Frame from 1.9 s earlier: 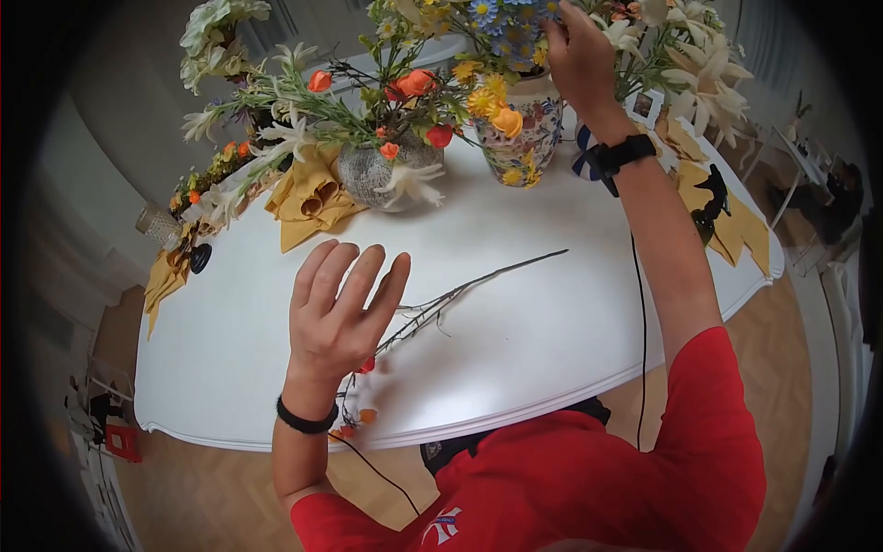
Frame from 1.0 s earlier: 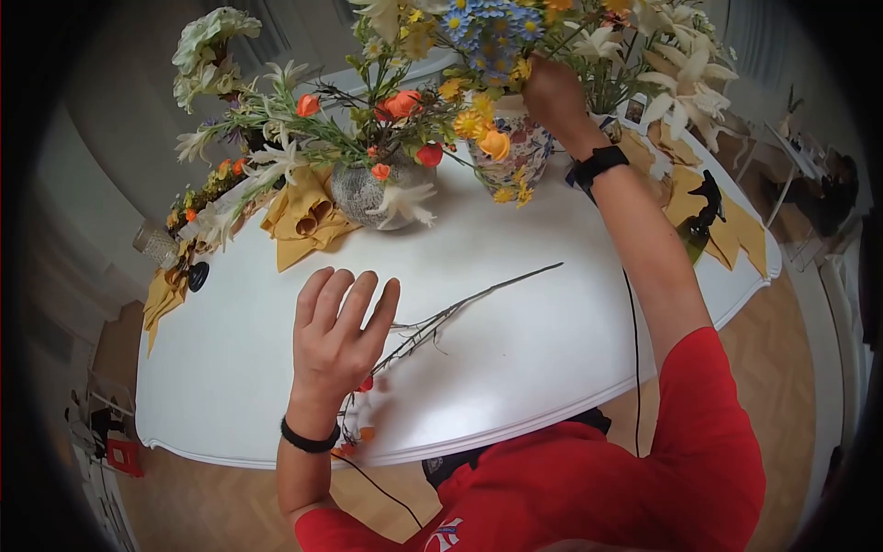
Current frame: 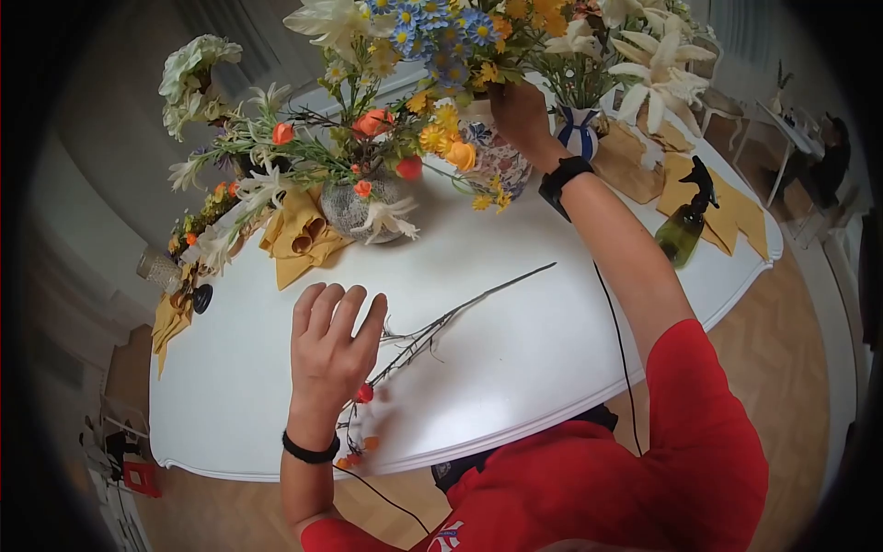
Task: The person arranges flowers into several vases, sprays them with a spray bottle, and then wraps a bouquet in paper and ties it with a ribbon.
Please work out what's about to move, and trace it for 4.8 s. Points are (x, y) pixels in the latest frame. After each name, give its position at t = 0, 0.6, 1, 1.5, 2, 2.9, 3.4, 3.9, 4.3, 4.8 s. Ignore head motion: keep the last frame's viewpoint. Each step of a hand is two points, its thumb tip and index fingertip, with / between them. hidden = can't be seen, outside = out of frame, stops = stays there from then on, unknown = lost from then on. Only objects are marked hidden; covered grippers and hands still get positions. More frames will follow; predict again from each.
branch with red and orange blossoms: (421, 337) (421, 337) (406, 345) (381, 346) (541, 256) (770, 64) (753, 65) (743, 54) (722, 47) (713, 44)
left hand: (370, 318)/(380, 302) (404, 357)/(401, 330) (398, 348)/(401, 338) (364, 351)/(374, 336) (460, 355)/(571, 373) (419, 244)/(439, 235) (419, 232)/(435, 220) (425, 233)/(441, 220) (435, 235)/(446, 223) (445, 237)/(442, 226)
right hand: (485, 83)/(488, 80) (479, 105)/(490, 88) (477, 260)/(470, 244) (443, 357)/(432, 346) (593, 364)/(572, 348) (689, 58)/(688, 54) (664, 62)/(660, 52) (640, 71)/(655, 66) (617, 98)/(613, 85) (599, 82)/(609, 85)

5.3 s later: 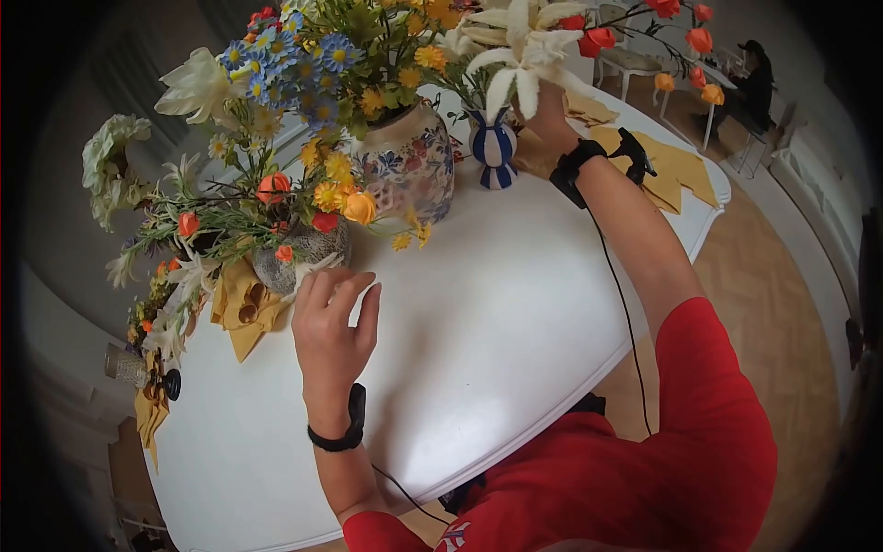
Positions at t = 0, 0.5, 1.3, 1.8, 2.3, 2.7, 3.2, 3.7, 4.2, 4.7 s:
branch with red and orange blossoms: (621, 25) (632, 49) (644, 68) stops
green spray bottle: (629, 163) (629, 163) (629, 163) (629, 163) (594, 261) (326, 541) (305, 452) (401, 414) (511, 310) (463, 277)
left hand: (370, 289)/(368, 282) (370, 290)/(369, 282) (374, 297)/(372, 286) (360, 300)/(360, 287) (333, 308)/(326, 301) (297, 337)/(298, 340) (240, 337)/(243, 340) (240, 342)/(240, 342) (241, 338)/(240, 334) (243, 335)/(240, 329)
right hand: (499, 80)/(505, 78) (517, 103)/(510, 88) (539, 164)/(543, 147) (614, 172)/(643, 139) (592, 204)/(582, 181) (423, 344)/(391, 285) (321, 297)/(319, 265) (385, 334)/(388, 323) (554, 191)/(542, 147) (444, 153)/(447, 136)

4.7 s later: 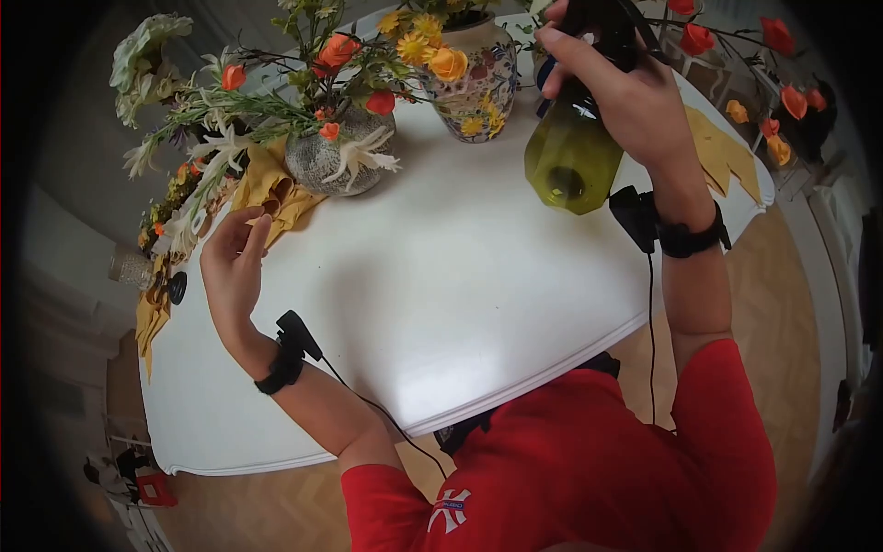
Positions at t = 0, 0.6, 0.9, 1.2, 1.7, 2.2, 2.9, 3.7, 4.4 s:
green spray bottle: (582, 127) (577, 184) (611, 213) (667, 195) (691, 137) (635, 175) (684, 180) (711, 185) (706, 182)
right hand: (549, 34)/(549, 24) (540, 124)/(542, 113) (591, 152)/(590, 131) (670, 132)/(667, 117) (700, 85)/(686, 74) (619, 117)/(621, 112) (687, 135)/(685, 112) (719, 147)/(716, 133) (703, 158)/(716, 137)

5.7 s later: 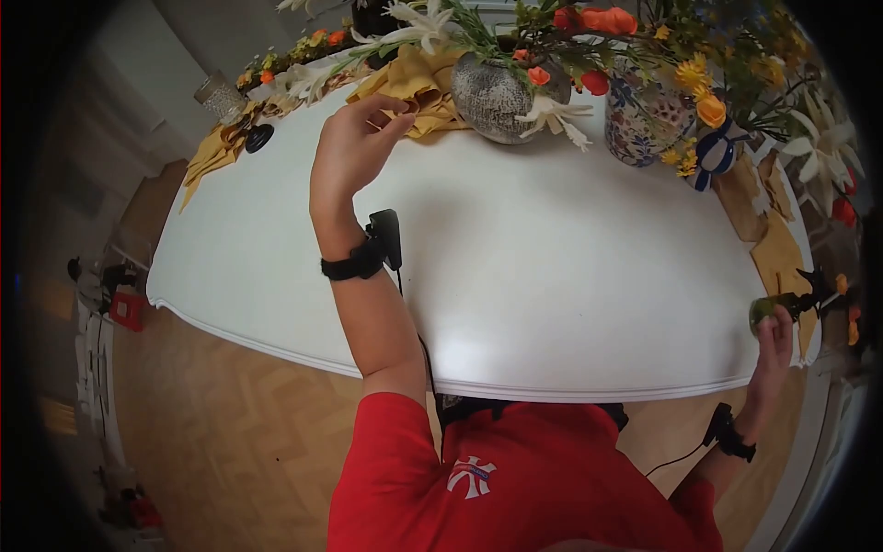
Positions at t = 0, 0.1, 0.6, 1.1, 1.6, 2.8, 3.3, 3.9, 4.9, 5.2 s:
yellow wrapping paper sheet: (425, 97) (425, 97) (408, 89) (377, 88) (339, 139) (586, 297) (566, 270) (558, 292) (558, 257) (559, 263)
left hand: (407, 120)/(399, 112) (404, 119)/(395, 113) (413, 103)/(386, 83) (350, 96)/(337, 86) (273, 184)/(270, 173) (557, 284)/(586, 263) (545, 192)/(561, 186) (582, 220)/(571, 177) (584, 212)/(588, 175) (550, 194)/(551, 164)
right hand: (763, 321)/(771, 304) (729, 314)/(733, 289) (534, 232)/(520, 213) (542, 214)/(529, 200) (532, 237)/(521, 215) (596, 331)/(579, 314) (583, 348)/(558, 327) (559, 443)/(535, 408) (581, 284)/(562, 274) (589, 233)/(575, 202)

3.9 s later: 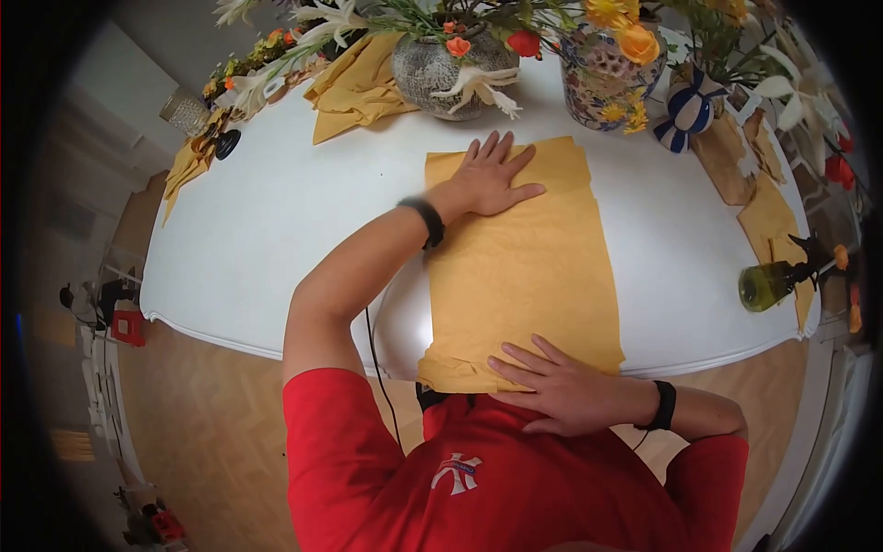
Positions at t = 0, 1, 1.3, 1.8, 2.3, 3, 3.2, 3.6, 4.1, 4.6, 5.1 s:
yellow wrapping paper sheet: (521, 269) (518, 233) (517, 239) (501, 241) stops
bouquet of white lilies and orange flowers: (428, 19) (428, 19) (428, 19) (428, 19) outside outside outside outside (156, 29) (184, 173) (318, 219)
left hand: (541, 192)/(529, 148) (538, 183)/(541, 144) (492, 169)/(493, 137) (395, 24)/(399, 14) (410, 15)/outside outside outside outside outside (206, 127)/(230, 113) (340, 211)/(375, 205)
right hand: (523, 429)/(496, 393) (532, 262)/(513, 252) (537, 206)/(522, 174) (458, 83)/(461, 66) outside outside outside outside outside (398, 178)/(394, 138) (458, 241)/(463, 222)

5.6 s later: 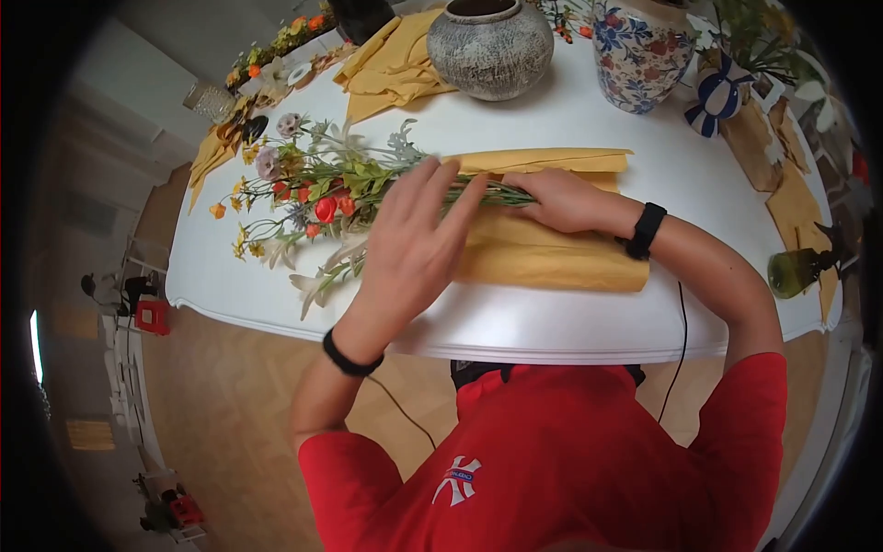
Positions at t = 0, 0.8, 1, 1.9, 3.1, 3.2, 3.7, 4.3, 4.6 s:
yellow wrapping paper sheet: (545, 228) (539, 236) (536, 243) (540, 249) (543, 249) (540, 253) (538, 246) (563, 242) (551, 245)
left hand: (456, 229)/(474, 186) (474, 210)/(485, 192) (473, 196)/(485, 177) (484, 202)/(498, 166) (469, 193)/(514, 164) (469, 193)/(516, 165) (487, 202)/(485, 152) (503, 204)/(521, 177) (486, 201)/(509, 173)
right hand: (510, 213)/(508, 194) (524, 162)/(515, 157) (516, 171)/(517, 175) (545, 199)/(517, 177) (521, 205)/(519, 192) (523, 209)/(516, 189) (535, 186)/(530, 164) (536, 223)/(517, 189) (530, 216)/(515, 183)

